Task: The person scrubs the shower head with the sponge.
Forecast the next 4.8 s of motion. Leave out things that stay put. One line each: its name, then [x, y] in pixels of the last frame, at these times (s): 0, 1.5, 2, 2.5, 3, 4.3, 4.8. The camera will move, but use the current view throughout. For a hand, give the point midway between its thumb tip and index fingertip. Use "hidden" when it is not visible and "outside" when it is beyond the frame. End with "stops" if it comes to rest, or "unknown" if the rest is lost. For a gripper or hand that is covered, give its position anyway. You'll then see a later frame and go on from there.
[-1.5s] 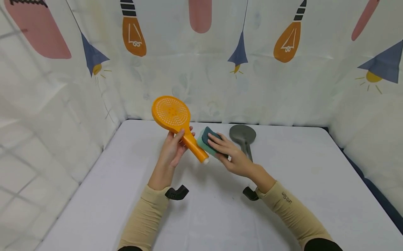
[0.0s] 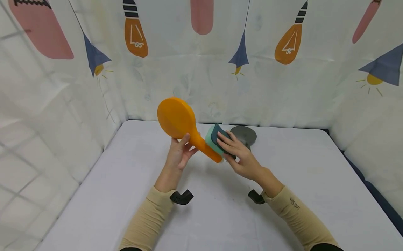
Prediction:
green scrub sponge: [218, 139] [213, 140] [213, 151] [211, 139] [212, 150] [216, 140] [211, 144]
left hand: [178, 128] [180, 128] [174, 127] [176, 128] [166, 126] [175, 128] [169, 128]
right hand: [214, 150] [205, 151] [208, 165] [203, 151] [207, 163] [210, 147] [205, 157]

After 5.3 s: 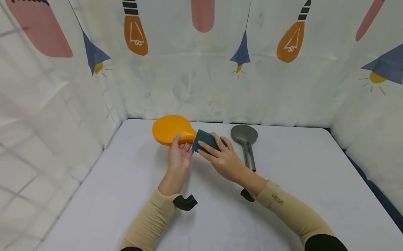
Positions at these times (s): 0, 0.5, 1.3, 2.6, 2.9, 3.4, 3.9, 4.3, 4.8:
orange shower head: [179, 132] [174, 131] [172, 127] [177, 125] [176, 124] [186, 128] [174, 124] stops
green scrub sponge: [207, 143] [216, 144] [222, 145] [214, 142] [220, 144] [213, 139] [225, 148] [214, 150] [222, 148]
left hand: [171, 134] [168, 129] [165, 127] [175, 127] [173, 126] [185, 132] [170, 125] [172, 125] [168, 125]
right hand: [198, 156] [209, 158] [215, 158] [209, 152] [216, 149] [207, 152] [219, 160] [211, 163] [218, 161]

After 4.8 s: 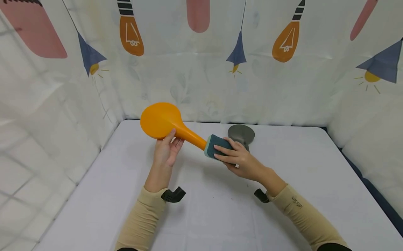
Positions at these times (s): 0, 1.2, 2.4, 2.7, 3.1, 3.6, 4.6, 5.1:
orange shower head: [169, 125] [164, 131] [158, 137] [156, 140] stops
green scrub sponge: [219, 148] [232, 138] [252, 133] [259, 133] [262, 133] [264, 133] [274, 130] [274, 131]
left hand: [164, 125] [161, 131] [149, 140] [145, 143] [145, 143] [145, 144] [136, 127] [197, 137]
right hand: [214, 161] [226, 149] [246, 140] [252, 139] [255, 138] [257, 137] [265, 133] [266, 134]

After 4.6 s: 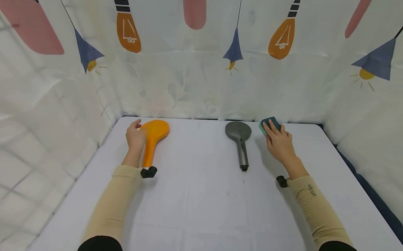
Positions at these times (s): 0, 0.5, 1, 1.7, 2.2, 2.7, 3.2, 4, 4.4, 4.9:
green scrub sponge: [269, 127] [270, 128] [271, 127] [273, 127] [279, 125] [284, 127] [280, 127] [275, 127] [270, 125] [254, 122]
gray shower head: [240, 137] [240, 137] [240, 137] [240, 137] [242, 136] [237, 137] [231, 132] [219, 131] [215, 129] [214, 131]
left hand: [134, 124] [194, 134] [224, 142] [230, 143] [229, 144] [222, 145] [213, 143] [200, 140] [196, 136] [194, 138]
right hand: [261, 130] [262, 131] [262, 129] [264, 129] [270, 126] [274, 126] unknown

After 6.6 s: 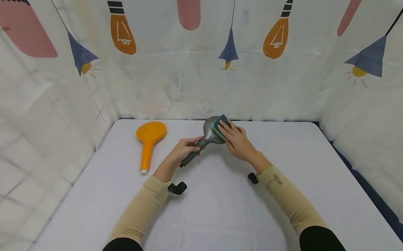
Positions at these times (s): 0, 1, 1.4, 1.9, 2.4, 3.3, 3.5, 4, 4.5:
green scrub sponge: [221, 126] [227, 123] [220, 124] [217, 127] [228, 120] [228, 118] [221, 117] [215, 117] [223, 123]
right hand: [216, 132] [222, 127] [216, 131] [210, 135] [222, 124] [219, 120] [213, 121] [206, 123] [216, 131]

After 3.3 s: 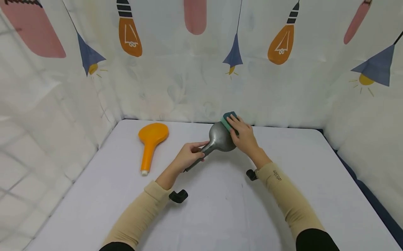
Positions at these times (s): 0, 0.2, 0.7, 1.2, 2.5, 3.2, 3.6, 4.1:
green scrub sponge: [230, 122] [224, 120] [217, 120] [226, 126] [216, 133] [234, 121] [215, 125] [232, 118]
gray shower head: [217, 142] [216, 141] [214, 142] [211, 135] [214, 140] [218, 138] [215, 144] [219, 139]
right hand: [222, 123] [216, 124] [209, 126] [219, 134] [209, 142] [229, 124] [208, 135] [223, 122]

